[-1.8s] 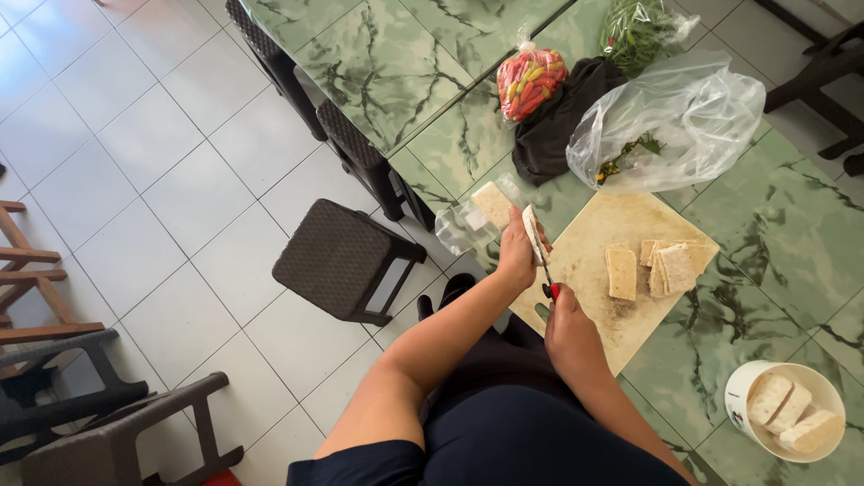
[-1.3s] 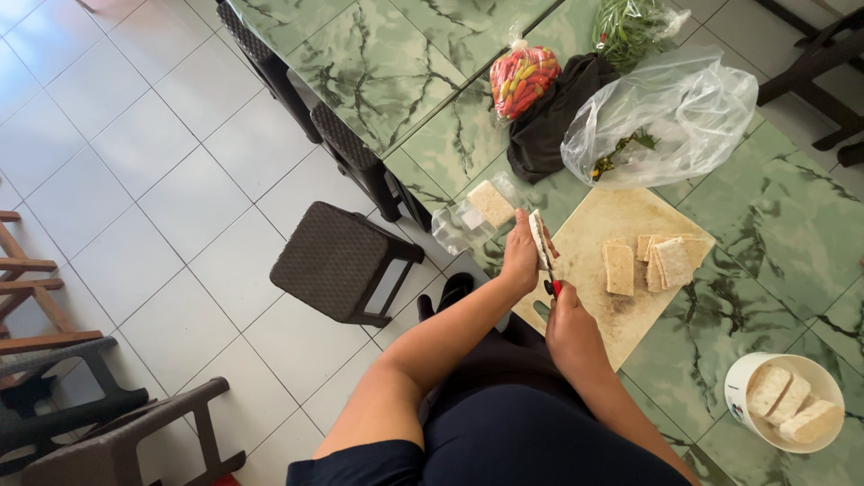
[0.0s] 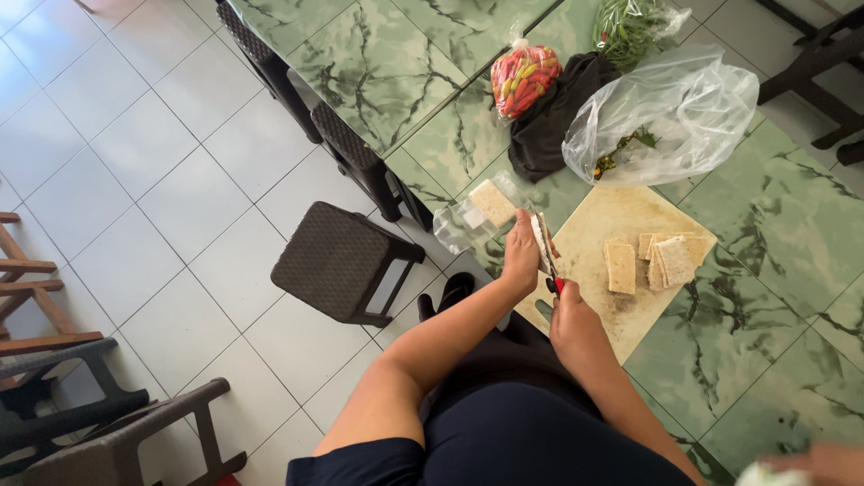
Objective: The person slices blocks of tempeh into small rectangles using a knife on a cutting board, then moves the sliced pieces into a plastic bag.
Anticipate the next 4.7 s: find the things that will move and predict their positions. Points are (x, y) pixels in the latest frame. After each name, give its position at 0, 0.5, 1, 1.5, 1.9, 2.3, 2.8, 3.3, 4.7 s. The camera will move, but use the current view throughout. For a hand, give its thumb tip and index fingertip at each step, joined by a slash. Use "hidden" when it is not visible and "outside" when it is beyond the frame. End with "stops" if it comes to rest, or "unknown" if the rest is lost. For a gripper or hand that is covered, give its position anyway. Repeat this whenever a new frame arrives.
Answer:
red-handled knife: (553, 271) (558, 279) (559, 277) (558, 283) (568, 284) (589, 289) (596, 295) (602, 306) (598, 308)
tempeh block: (543, 240) (544, 237) (550, 239) (548, 241) (559, 241) (586, 244) (593, 256) (604, 267) (602, 266)
left hand: (518, 211)/(546, 236) (518, 205)/(545, 227) (527, 210)/(552, 229) (529, 215)/(553, 229) (536, 210)/(562, 229) (562, 201)/(589, 226) (574, 211)/(599, 234) (583, 224)/(612, 253) (590, 227)/(609, 250)
right hand: (556, 301)/(563, 291) (560, 309)/(568, 298) (561, 306)/(569, 294) (563, 313)/(571, 304) (568, 312)/(575, 295) (581, 311)/(592, 294) (587, 317)/(600, 300) (591, 330)/(609, 311) (591, 332)/(600, 320)

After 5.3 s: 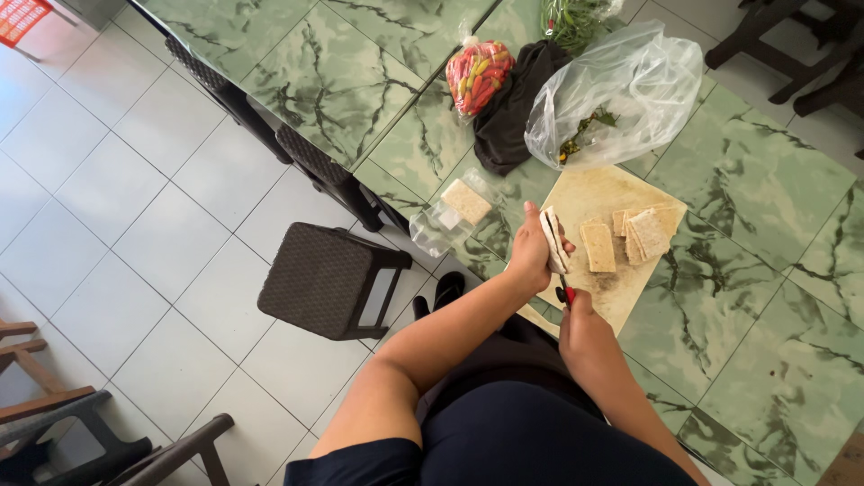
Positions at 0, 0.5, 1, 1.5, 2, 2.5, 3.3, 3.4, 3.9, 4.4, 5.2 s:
red-handled knife: (563, 281) (561, 278) (568, 279) (565, 282) (564, 283) (585, 277) (644, 323) (643, 321) (577, 286) (534, 267) (523, 210)
tempeh block: (553, 239) (554, 241) (565, 240) (564, 244) (560, 245) (590, 246) (626, 250) (627, 247) (576, 238) stops
tempeh block: (466, 201) (466, 201) (466, 201) (466, 201) (466, 201) (466, 201) (466, 201) (466, 201) (458, 203) (456, 206) (504, 232)
small clear plastic wrapper: (445, 217) (445, 217) (445, 217) (445, 217) (445, 217) (445, 217) (445, 217) (445, 217) (423, 223) (453, 235) (504, 264)
left hand: (528, 202)/(558, 227) (529, 210)/(559, 231) (544, 201)/(569, 225) (540, 207)/(567, 230) (534, 209)/(563, 232) (573, 217)/(593, 230) (612, 254)/(620, 238) (618, 253)/(631, 233) (465, 207)/(478, 194) (457, 222)/(455, 192) (501, 255)/(501, 216)
right hand: (565, 309)/(574, 301) (561, 304)/(571, 297) (568, 307)/(576, 299) (562, 305)/(573, 297) (565, 304)/(573, 303) (584, 299)/(591, 293) (634, 337)/(633, 336) (633, 336)/(631, 336) (573, 305)/(578, 303) (534, 286)/(537, 282) (505, 238)/(513, 222)

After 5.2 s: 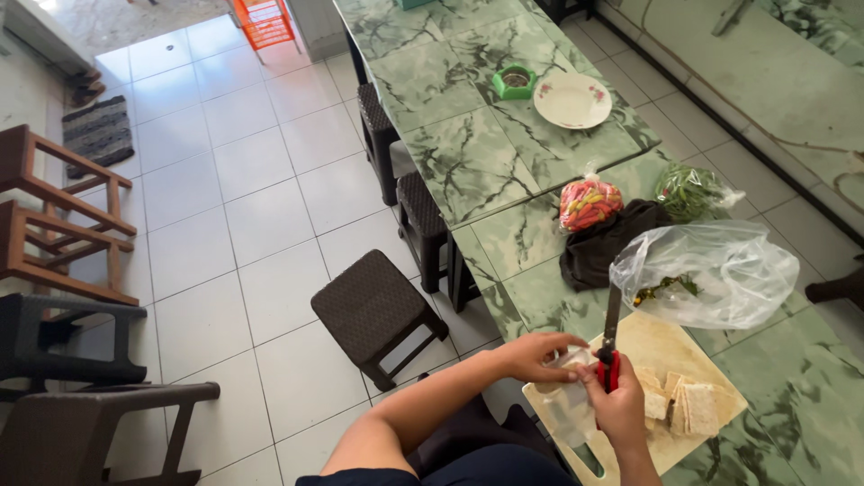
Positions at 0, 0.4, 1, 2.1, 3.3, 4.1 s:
red-handled knife: (607, 351) (606, 345) (599, 346) (576, 307) (639, 371) (630, 406)
tempeh block: (578, 362) (566, 364) (548, 353) (534, 282) (535, 305) (582, 379)
small clear plastic wrapper: (564, 392) (559, 398) (548, 386) (562, 289) (620, 340) (582, 300)
left hand: (571, 381)/(583, 346) (582, 379)/(581, 364) (559, 350)/(562, 357) (542, 292)/(542, 263) (539, 282)/(556, 294) (585, 386)/(605, 369)
right hand: (580, 367)/(593, 356) (581, 366)/(586, 351) (573, 361)/(581, 353) (542, 311)/(558, 309) (617, 368)/(626, 367) (612, 408)/(615, 408)

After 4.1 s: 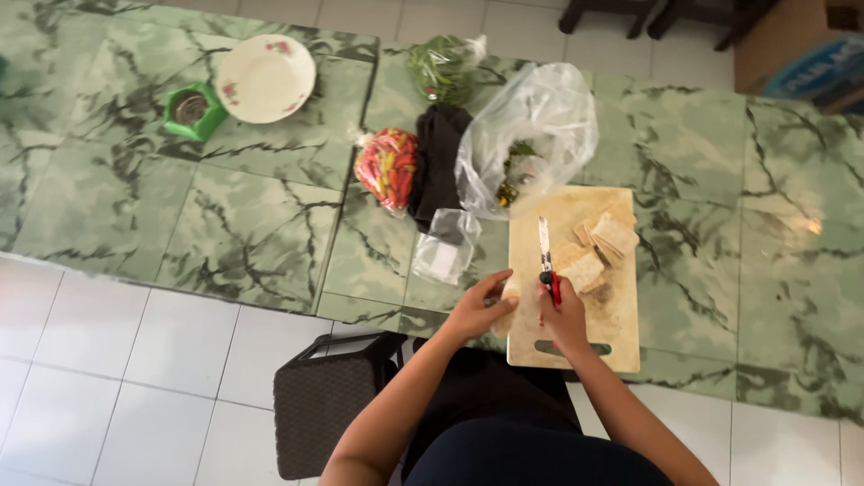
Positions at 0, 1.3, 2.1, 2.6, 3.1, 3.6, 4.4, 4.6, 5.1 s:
red-handled knife: (548, 274) (558, 300) (557, 304) (552, 305) (549, 307) (547, 307) stops
tempeh block: (508, 300) (530, 280) stops
left hand: (515, 304)/(511, 272) (539, 278)/(528, 257) (533, 275)/(526, 250) (532, 272)/(524, 252) (532, 273)/(520, 257) stops
right hand: (541, 290)/(542, 286) (559, 324)/(561, 302) (558, 328)/(559, 307) (555, 329)/(557, 306) (554, 331)/(556, 308) (552, 336)/(556, 318) (550, 334)/(556, 325) stops

